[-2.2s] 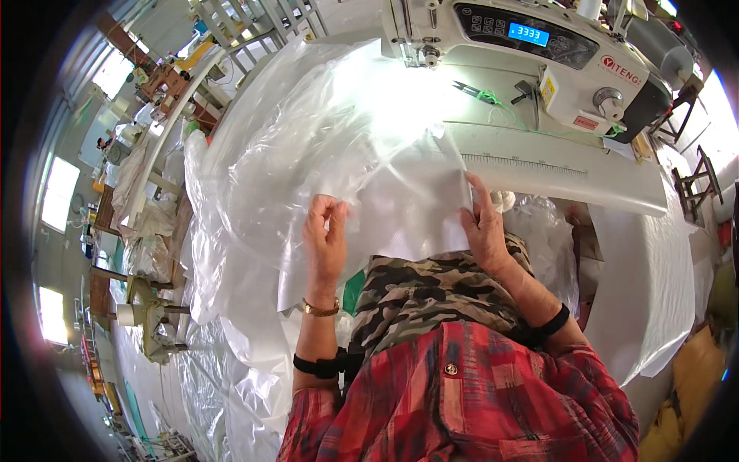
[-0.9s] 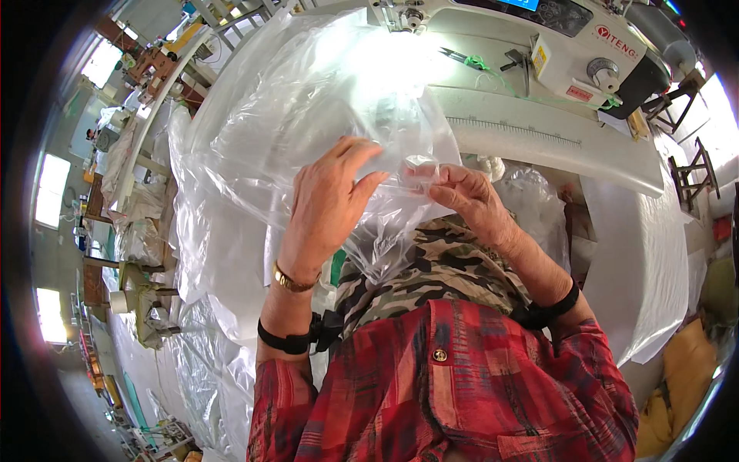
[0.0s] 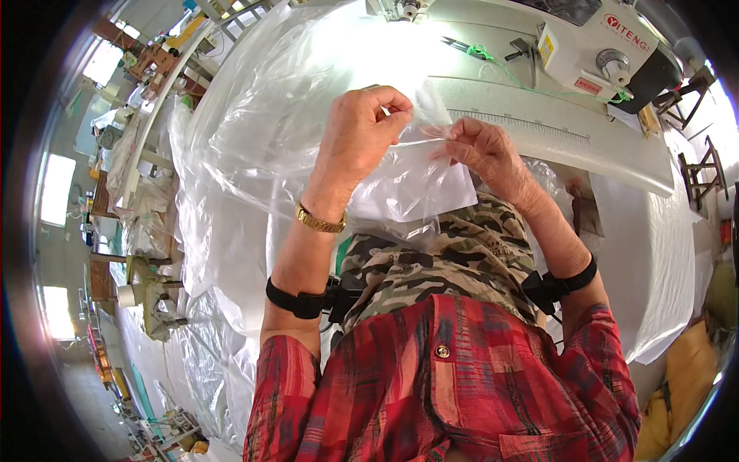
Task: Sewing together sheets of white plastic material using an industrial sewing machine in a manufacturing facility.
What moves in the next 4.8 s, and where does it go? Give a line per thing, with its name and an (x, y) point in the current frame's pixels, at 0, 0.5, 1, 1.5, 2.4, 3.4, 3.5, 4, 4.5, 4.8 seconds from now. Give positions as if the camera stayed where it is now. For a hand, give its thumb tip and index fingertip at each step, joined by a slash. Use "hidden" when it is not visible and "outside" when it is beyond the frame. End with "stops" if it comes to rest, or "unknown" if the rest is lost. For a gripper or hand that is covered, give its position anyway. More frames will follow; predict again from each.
translucent white plastic sheet: (306, 133) (309, 124) (307, 125) (320, 116) (326, 122) (331, 113) (328, 114) (317, 118) (313, 122) (307, 126)
left hand: (408, 116)/(407, 110) (401, 111)/(384, 84) (394, 107)/(388, 106) (421, 121)/(419, 115) (428, 130)/(427, 123) (424, 135)/(423, 131) (422, 138)/(422, 133) (428, 149)/(424, 148) (437, 150)/(413, 156) (418, 142)/(409, 154)
right hand: (445, 150)/(445, 152) (438, 142)/(432, 131) (436, 124)/(439, 123) (430, 94)/(433, 94) (455, 214)/(468, 214) (438, 186)/(442, 196) (436, 186)/(438, 198) (429, 197)/(440, 208) (418, 206)/(429, 212) (416, 211)/(428, 215)

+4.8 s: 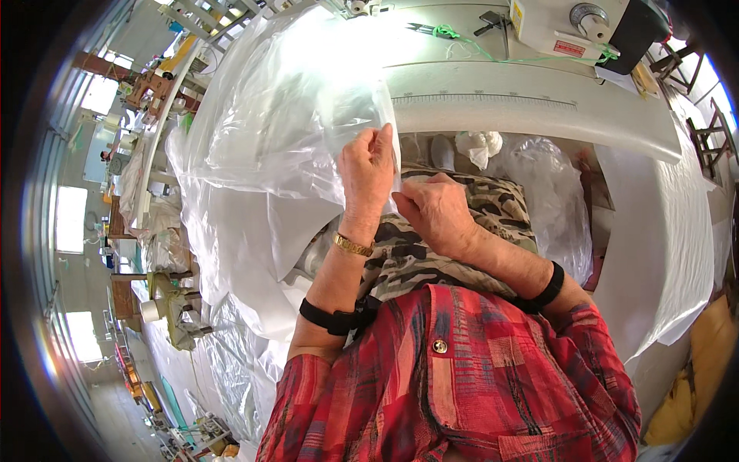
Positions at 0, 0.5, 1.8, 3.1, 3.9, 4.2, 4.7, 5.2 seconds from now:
translucent white plastic sheet: (283, 133) (286, 134) (262, 145) (264, 146) (271, 110) (272, 106) (262, 102) (261, 108)
left hand: (394, 132)/(389, 145) (389, 138)/(387, 141) (369, 154)/(366, 157) (384, 164)/(364, 144) (367, 160)/(372, 152) (358, 133)/(359, 131) (360, 97)/(362, 94) (371, 68)/(368, 70)
right hand: (400, 201)/(412, 205) (398, 202)/(410, 204) (392, 155)/(394, 151) (381, 149)/(370, 140) (363, 117)/(368, 85) (361, 103)/(365, 74) (370, 88)/(377, 75) (382, 71)/(381, 62)

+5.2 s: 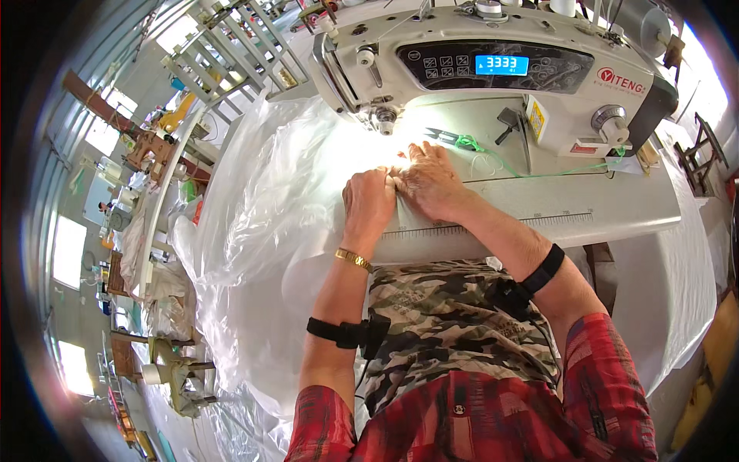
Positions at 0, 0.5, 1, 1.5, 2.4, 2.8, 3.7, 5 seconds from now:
translucent white plastic sheet: (277, 219) (273, 232) (270, 236) (257, 237) (253, 235) (256, 241) (265, 234) (262, 247)
left hand: (389, 178)/(385, 179) (382, 195)/(367, 194) (386, 219)/(385, 212) (346, 205)/(347, 189) (293, 233)/(298, 226) (375, 223)/(378, 210) (395, 190)/(394, 188) (396, 205)/(398, 199)
right hand: (400, 182)/(397, 168) (402, 176)/(397, 166) (398, 165)/(399, 160) (380, 209)/(401, 189) (411, 197)/(417, 193) (393, 182)/(414, 180) (417, 199)/(423, 186) (415, 196)/(415, 192)

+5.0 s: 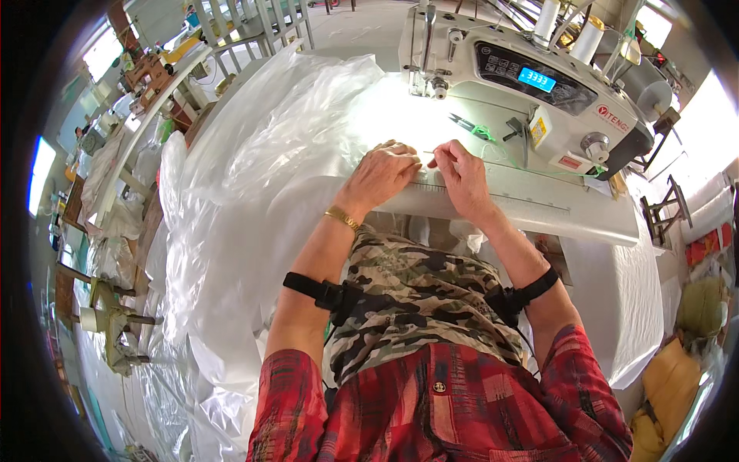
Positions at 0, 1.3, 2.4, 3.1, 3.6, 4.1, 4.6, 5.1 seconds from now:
translucent white plastic sheet: (271, 173) (275, 142) (251, 169) (263, 145) (251, 171) (290, 184) (336, 213) (337, 222)
green-handled thread snips: (471, 127) (471, 127) (436, 139) (417, 127) (464, 130) hidden hidden hidden
left hand: (415, 166)/(417, 162) (394, 139)/(394, 129) (358, 123)/(356, 119) (361, 127)/(358, 124) (368, 120)/(365, 120) (451, 186)/(455, 167) (257, 202)/(247, 187) (187, 190)/(176, 178)
right hand: (436, 161)/(435, 158) (418, 154)/(418, 143) (437, 148)/(446, 142) (423, 138)/(427, 142) (455, 143)/(466, 115) (422, 209)/(419, 188) (513, 221)/(501, 207) (520, 173)/(514, 174)

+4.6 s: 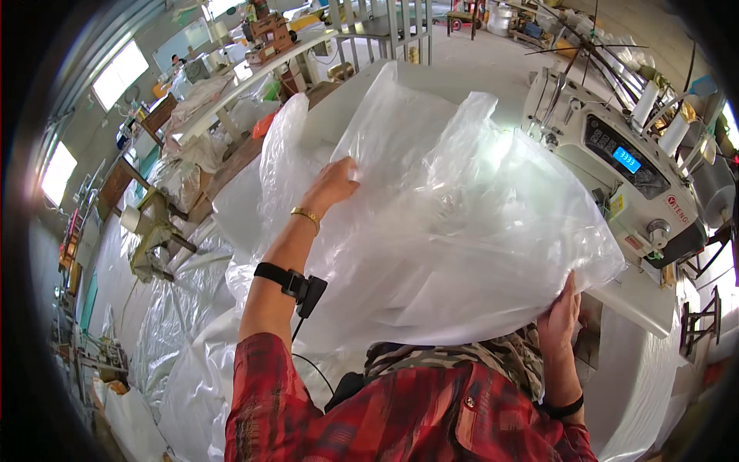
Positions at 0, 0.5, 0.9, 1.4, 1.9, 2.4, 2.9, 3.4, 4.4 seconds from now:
translucent white plastic sheet: (427, 219) (419, 229) (414, 228) (425, 220) (413, 226) (421, 225) (413, 219) (452, 223) (446, 243)
left hand: (355, 186)/(350, 169) (301, 148)/(294, 134) (362, 302)/(369, 289) (352, 277)/(355, 271) (374, 348)/(387, 335) (353, 269)/(341, 262) (200, 220)/(196, 201) (370, 147)/(366, 147) (472, 217)/(486, 202)
right hand: (571, 274)/(564, 261) (588, 237)/(582, 236) (588, 228)/(581, 225) (581, 221)/(577, 223) (577, 221)/(574, 227) (585, 226)/(580, 221) (584, 239)/(580, 243) (620, 294)/(636, 280) (577, 250)/(569, 256)

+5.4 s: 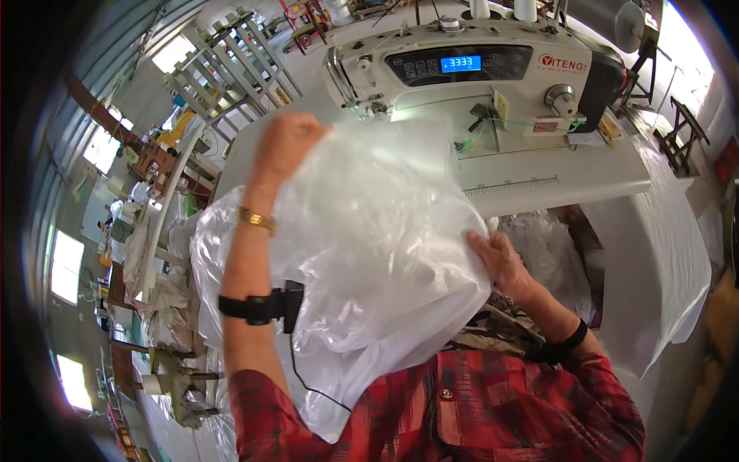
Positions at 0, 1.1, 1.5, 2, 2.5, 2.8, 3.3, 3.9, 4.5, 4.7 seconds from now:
translucent white plastic sheet: (352, 254) (387, 269) (370, 260) (367, 247) (375, 251) (377, 247) (348, 255) stops
white woven plastic sheet: (652, 254) (652, 254) (652, 254) (669, 262) (687, 273) (698, 271) (636, 316) (679, 321) (561, 101) (440, 82)
left hand: (335, 125)/(316, 136) (405, 168)/(402, 155) (403, 161)/(397, 145) (402, 160)/(397, 145) (401, 160)/(398, 147) (397, 167)/(393, 148) (572, 308)/(587, 282) (564, 333)/(603, 269) (359, 253)/(326, 215) (127, 195)/(114, 175)
right hand: (474, 233)/(463, 248) (518, 286)/(519, 273) (635, 333)/(650, 327) (630, 323)/(627, 329) (666, 309)/(662, 310) (702, 289)/(701, 284) (603, 353)/(600, 324) (571, 255)/(550, 218) (384, 90)/(326, 49) (415, 102)/(356, 55)

